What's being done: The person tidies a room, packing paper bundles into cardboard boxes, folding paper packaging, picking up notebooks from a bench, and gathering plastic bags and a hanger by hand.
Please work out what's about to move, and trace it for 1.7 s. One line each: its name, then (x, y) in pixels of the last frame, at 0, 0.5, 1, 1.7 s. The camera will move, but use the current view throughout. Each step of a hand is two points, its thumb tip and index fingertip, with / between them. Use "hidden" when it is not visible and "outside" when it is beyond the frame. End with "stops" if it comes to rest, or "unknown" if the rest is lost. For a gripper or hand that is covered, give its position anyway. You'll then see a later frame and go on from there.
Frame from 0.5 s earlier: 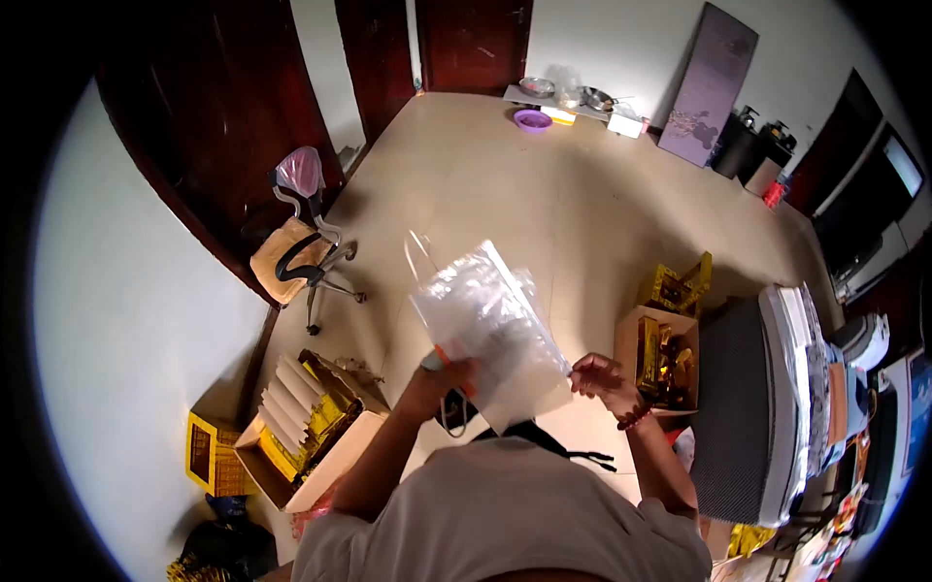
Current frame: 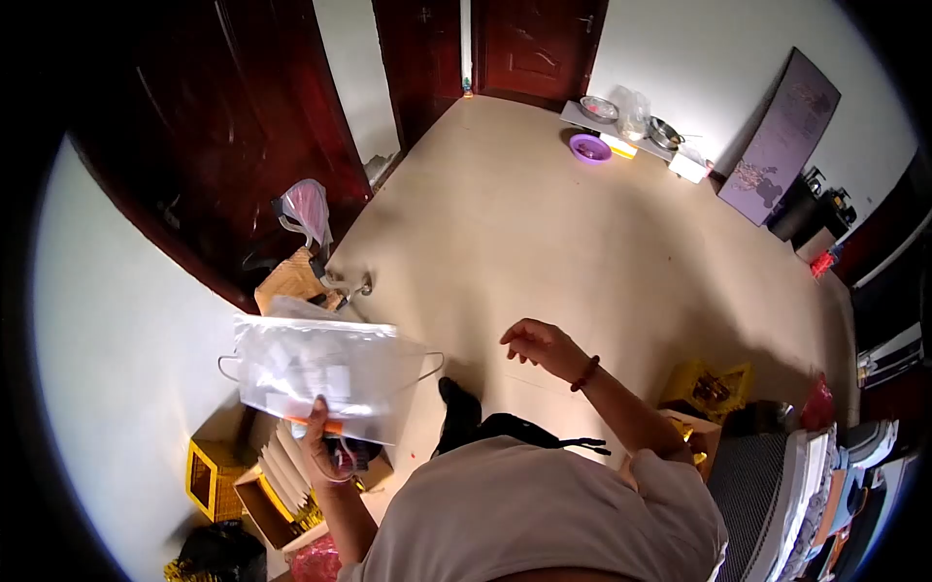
bunch of clear plastic bags with handles: (317, 372) (282, 199) (258, 176) (247, 150)
left hand: (314, 403)/(325, 390) (272, 221)/(285, 220) (255, 187)/(258, 190) (247, 156)/(250, 157)
right hand: (514, 341)/(506, 341) (471, 199)/(467, 205) (396, 119)/(396, 123) (304, 107)/(296, 104)

